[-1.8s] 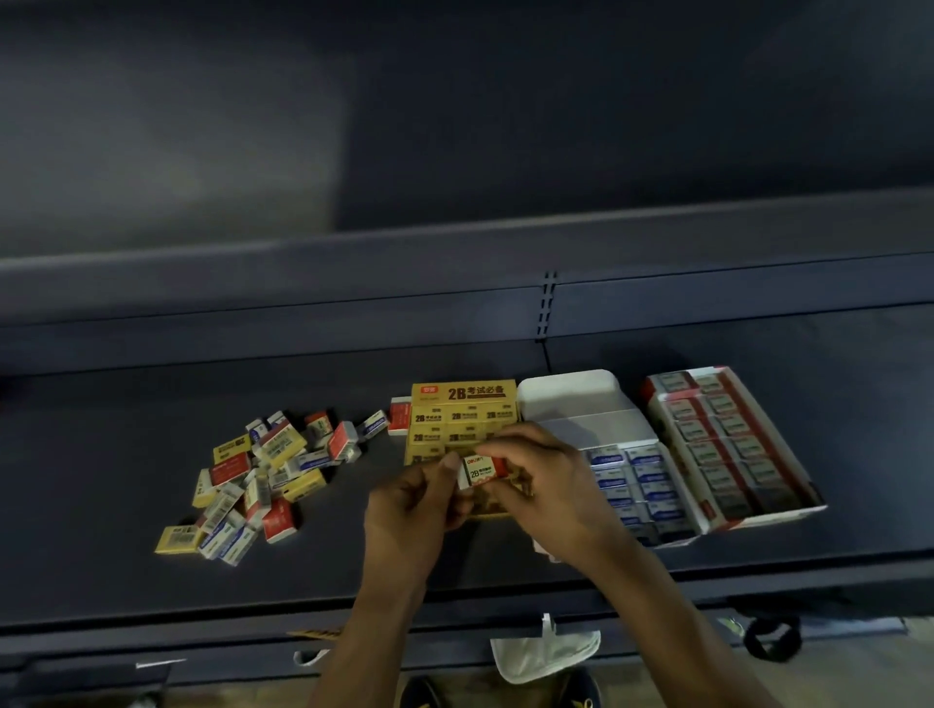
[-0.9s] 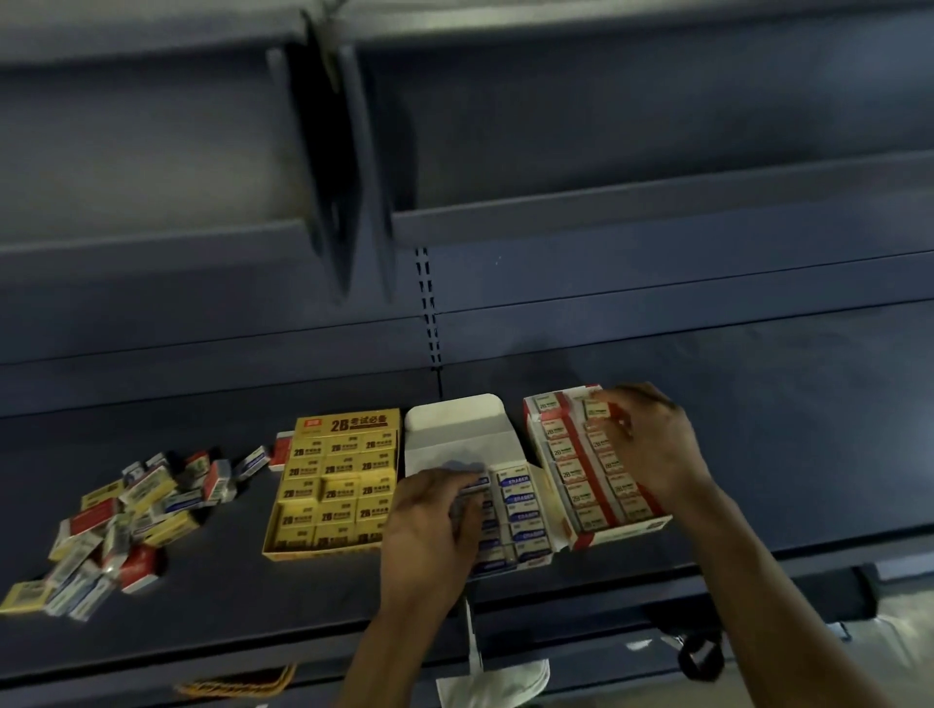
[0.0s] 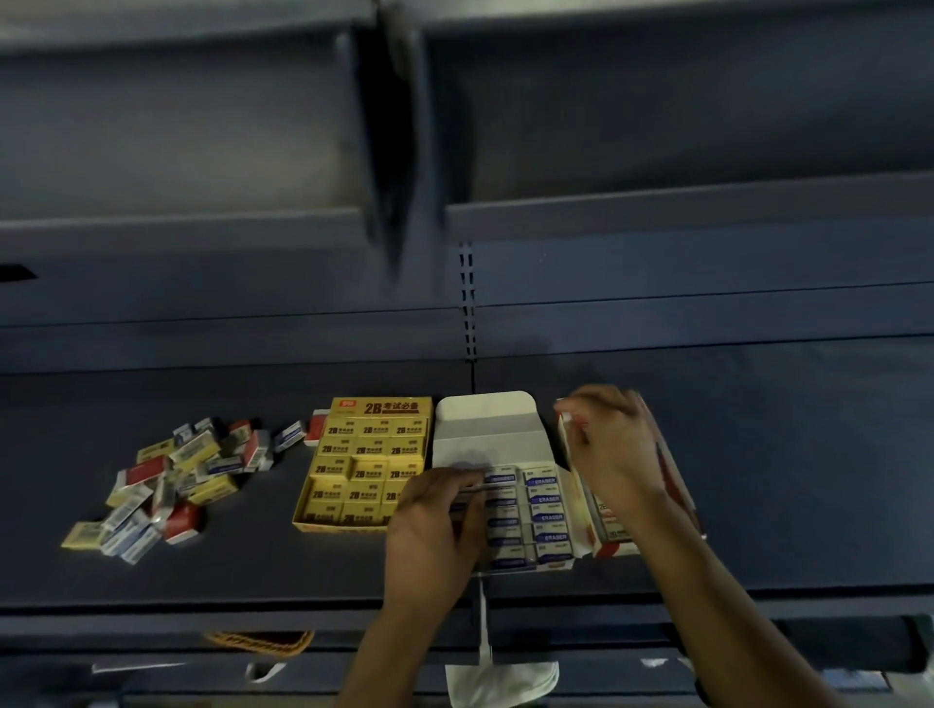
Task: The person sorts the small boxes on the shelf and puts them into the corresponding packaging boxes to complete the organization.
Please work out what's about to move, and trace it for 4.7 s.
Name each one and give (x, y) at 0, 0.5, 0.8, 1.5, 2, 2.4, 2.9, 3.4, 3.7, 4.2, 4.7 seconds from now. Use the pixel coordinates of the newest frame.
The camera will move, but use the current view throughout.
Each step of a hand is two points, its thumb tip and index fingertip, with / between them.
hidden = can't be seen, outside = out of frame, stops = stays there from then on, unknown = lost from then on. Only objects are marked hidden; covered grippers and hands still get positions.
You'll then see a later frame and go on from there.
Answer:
red and white eraser: (255, 448) (255, 448) (256, 449) (275, 446) (299, 461) (353, 459) (406, 467) (399, 469) (393, 472) (390, 470) (368, 461)
blue and white eraser: (289, 435) (289, 435) (285, 436) (324, 431) (395, 445) (468, 452) (548, 469) (542, 471) stops
left hand: (476, 497)/(482, 477) (311, 511)/(310, 477) (243, 476)/(236, 436) (259, 471)/(257, 425) (298, 483)/(288, 449) (349, 481)/(344, 450) (401, 486)/(402, 454) (395, 489)/(394, 459) (385, 494)/(389, 463) (384, 495)/(385, 462) (354, 489)/(360, 448)
right hand: (572, 414)/(559, 405) (364, 456)/(356, 443) (292, 438)/(285, 415) (313, 436)/(309, 411) (383, 449)/(386, 424) (462, 458)/(457, 439) (551, 471)/(537, 461) (548, 470)/(544, 467) (552, 461)/(544, 483) (548, 464)/(538, 472) (381, 478)/(374, 438)

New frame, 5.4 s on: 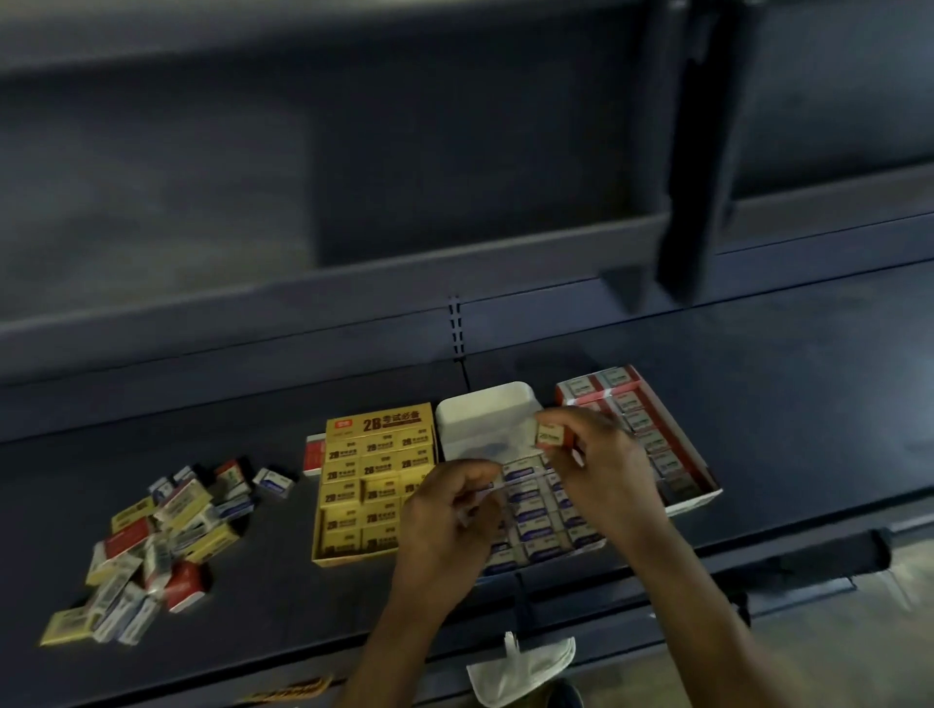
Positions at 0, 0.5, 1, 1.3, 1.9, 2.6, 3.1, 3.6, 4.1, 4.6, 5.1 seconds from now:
red and white eraser: (555, 435) (593, 414) (591, 408) stops
blue and white eraser: (273, 482) (273, 482) (273, 482) (273, 482) (273, 482) (279, 468) (380, 462) (500, 471) (529, 487) (558, 462) (557, 459)
blue and white eraser: (235, 507) (235, 507) (235, 507) (235, 507) (239, 499) (245, 490) (336, 483) (453, 488) (483, 498) (483, 497) hidden
left hand: (495, 494)/(506, 473) (516, 491)/(531, 474) (494, 500)/(511, 482) (415, 498)/(419, 464) (238, 529)/(233, 493) (246, 514)/(237, 496) (332, 508)/(332, 478) (449, 512)/(451, 482) (470, 536)/(474, 495) (487, 528)/(483, 488) (501, 506)/(505, 485)
right hand: (548, 445)/(534, 426) (614, 422)/(592, 424) (590, 411)/(575, 419) (480, 441)/(471, 425) (286, 472)/(283, 452) (282, 470)/(263, 447) (371, 470)/(358, 443) (500, 479)/(487, 460) (530, 497)/(526, 479) (568, 478)/(551, 466) (570, 468)/(567, 462)

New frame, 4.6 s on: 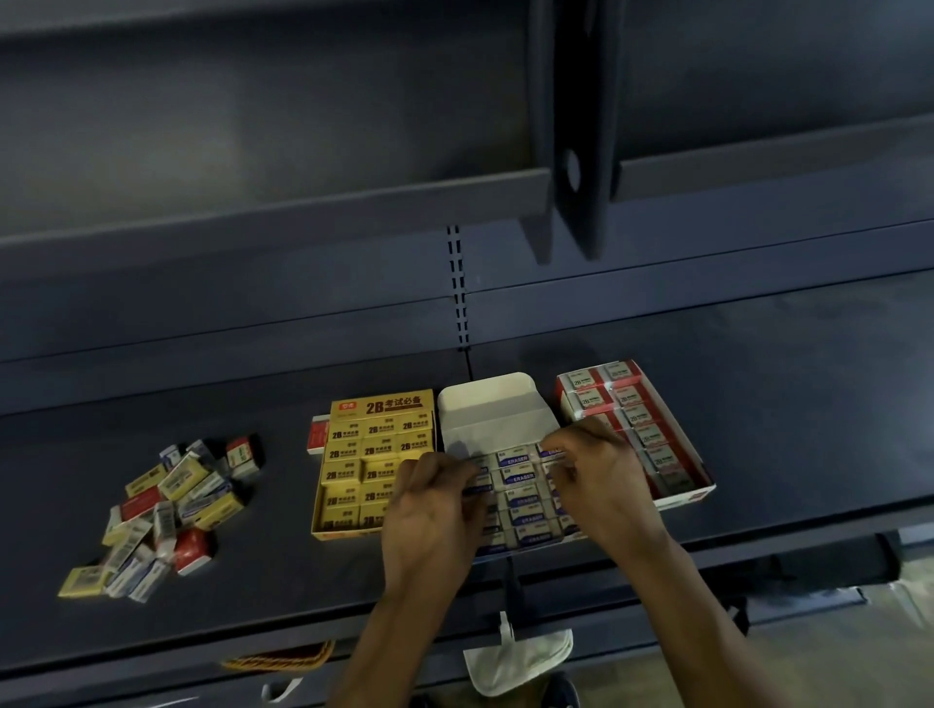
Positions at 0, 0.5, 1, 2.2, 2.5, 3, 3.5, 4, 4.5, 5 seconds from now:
red and white eraser: (191, 552) (191, 552) (191, 552) (191, 552) (196, 554) (202, 543) (213, 517) (283, 506) (373, 477) (482, 475)
blue and white eraser: (128, 575) (128, 575) (128, 575) hidden hidden (144, 562) (179, 548) (249, 520) (334, 494) (436, 485)
left hand: (480, 512)/(478, 472) (494, 491)/(499, 471) (432, 494)/(433, 466) (165, 567)/(135, 535) (159, 582)/(122, 558) (151, 580)/(128, 560) (182, 566)/(168, 540) (249, 539)/(244, 509) (332, 515)/(336, 481) (437, 505)/(439, 475)
right hand: (562, 467)/(546, 455) (565, 458)/(562, 452) (472, 481)/(463, 470) (194, 532)/(182, 527) (165, 592)/(178, 555) (210, 554)/(195, 533) (233, 519)/(212, 510) (308, 481)/(285, 485) (379, 494)/(369, 454) (479, 493)/(475, 470)

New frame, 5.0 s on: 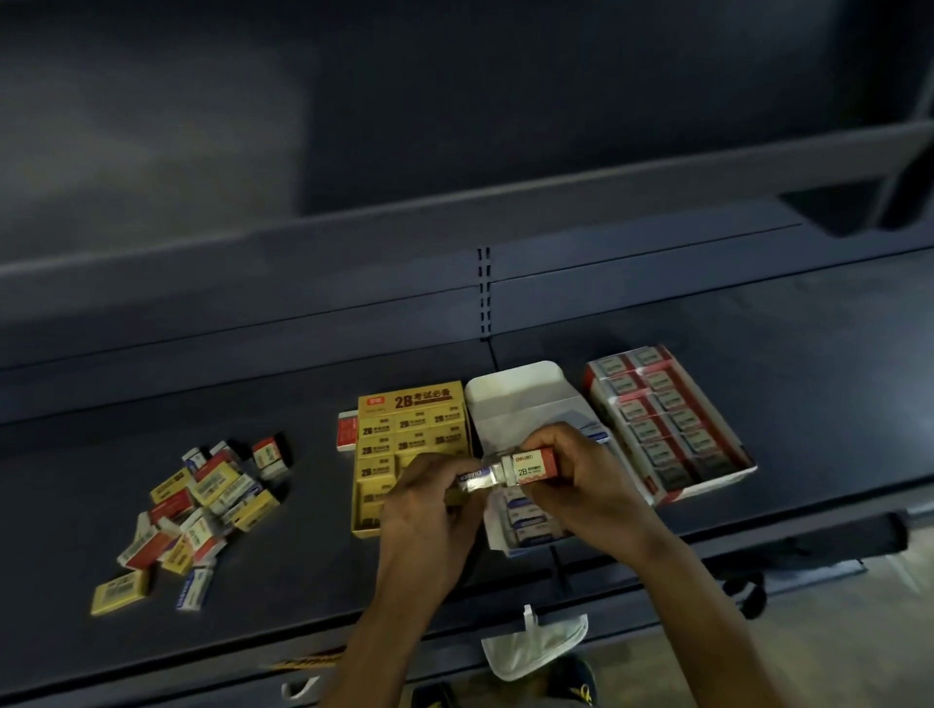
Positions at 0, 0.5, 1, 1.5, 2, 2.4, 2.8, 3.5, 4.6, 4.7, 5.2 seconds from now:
red and white eraser: (530, 466) (639, 428) (670, 379) (663, 375) stops
blue and white eraser: (480, 477) (575, 477) (586, 474) (584, 474) (555, 474) (564, 474) (567, 459) (609, 444) hidden hidden (589, 435)
left hand: (482, 498)/(483, 467) (566, 499)/(571, 466) (574, 494)/(578, 464) (574, 494)/(574, 461) (547, 492)/(538, 470) (562, 505)/(571, 478) (523, 519)/(528, 494) (520, 520)/(528, 495) (472, 506)/(475, 480) (426, 505)/(429, 468) (321, 489)/(344, 437)
right hand: (525, 484)/(522, 461) (632, 444)/(626, 410) (684, 385)/(662, 358) (676, 380)/(658, 372) (570, 469)/(555, 460) (555, 483)/(538, 445) (577, 485)/(556, 458) (609, 454)/(589, 433) (564, 458)/(560, 451) (543, 459)/(539, 452) (413, 492)/(408, 490)

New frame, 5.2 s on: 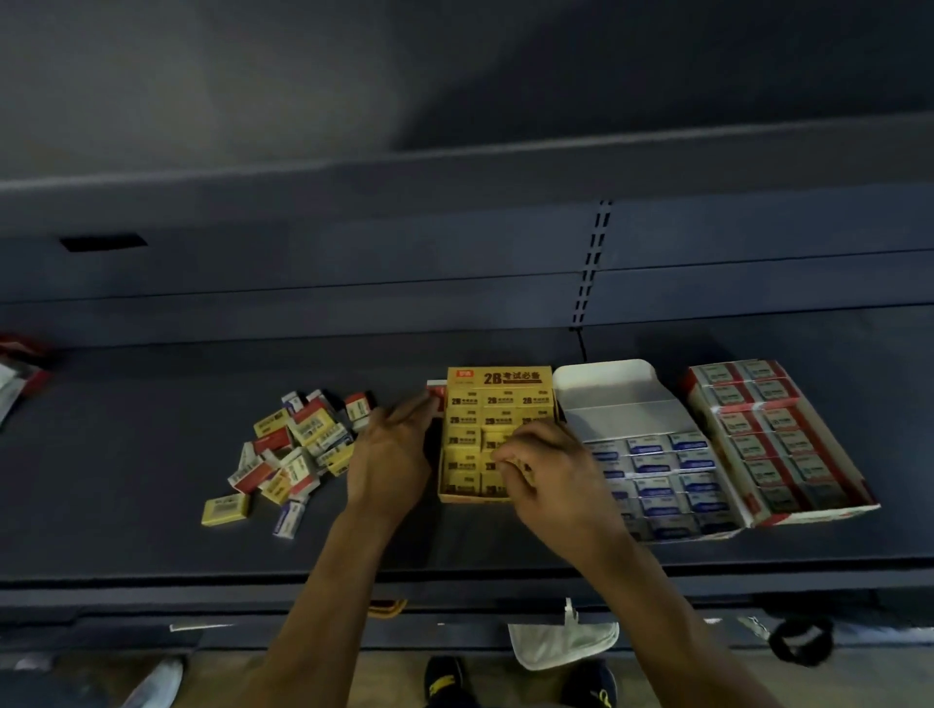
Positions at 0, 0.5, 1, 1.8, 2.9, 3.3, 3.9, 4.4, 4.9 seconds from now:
red and white eraser: (436, 396) (409, 439) (409, 442) (410, 448) (619, 446) (633, 439) (654, 444) (740, 429) (746, 420)
yellow eraser: (340, 458) (340, 458) (340, 458) (369, 445) (512, 430) (504, 437) stops
left hand: (405, 449)/(430, 404) (391, 485)/(404, 450) (327, 488)/(328, 454) (354, 460)/(354, 438) (499, 441)/(494, 421) (491, 448)/(484, 430) (539, 443)/(536, 416) (659, 469)/(649, 436) (654, 479)/(637, 454)
right hand: (503, 467)/(499, 463) (432, 466)/(416, 453) (381, 459)/(386, 439) (436, 434)/(402, 428) (607, 458)/(601, 432) (624, 452)/(616, 420) (648, 456)/(638, 427) (738, 447)/(728, 412) (751, 428)/(734, 406)

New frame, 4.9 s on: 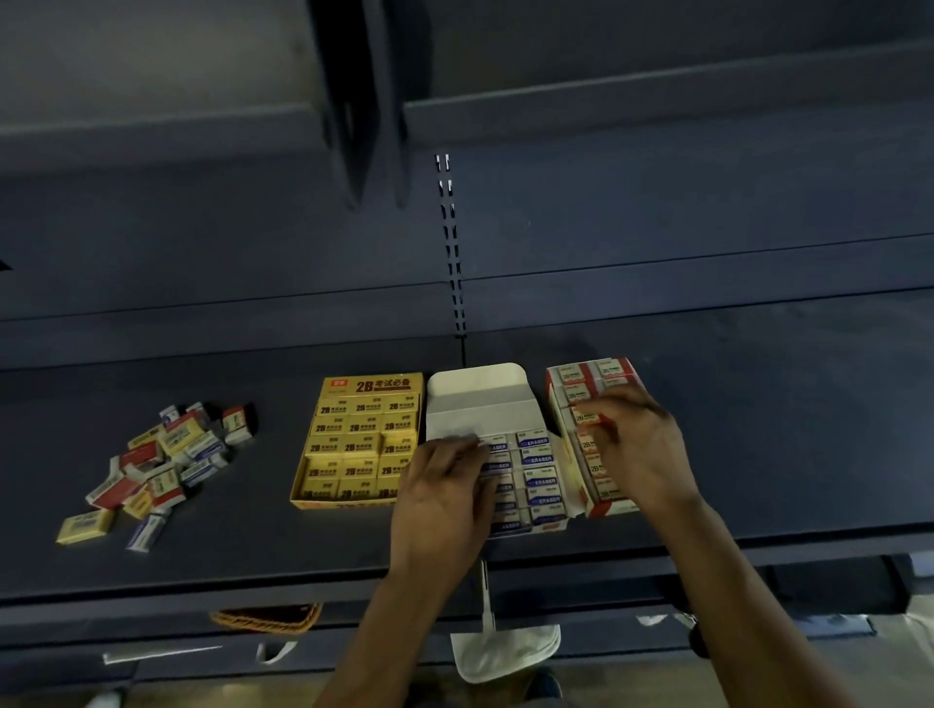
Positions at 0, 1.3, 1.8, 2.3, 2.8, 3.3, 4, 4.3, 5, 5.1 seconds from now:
blue and white eraser: (147, 533) (147, 533) (156, 525) (165, 516) (210, 500) (299, 475) (427, 473) (446, 485) stops
blue and white eraser: (203, 469) (203, 469) (203, 469) (214, 476) (273, 470) (340, 464) (482, 461) (507, 479) (494, 479) (493, 480)
left hand: (488, 475)/(485, 453) (254, 482)/(258, 459) (170, 540)/(156, 508) (170, 514)/(170, 497) (224, 513)/(218, 492) (307, 490)/(309, 468) (432, 491)/(435, 466) (451, 505)/(449, 483) (448, 508)/(438, 491) (446, 508)/(430, 497)
right hand: (593, 423)/(579, 403) (304, 462)/(289, 446) (201, 472)/(186, 454) (203, 477)/(205, 454) (237, 476)/(236, 469) (330, 480)/(328, 449) (470, 479)/(466, 447) (506, 497)/(495, 474) (505, 492)/(496, 486) (505, 493)/(496, 488)

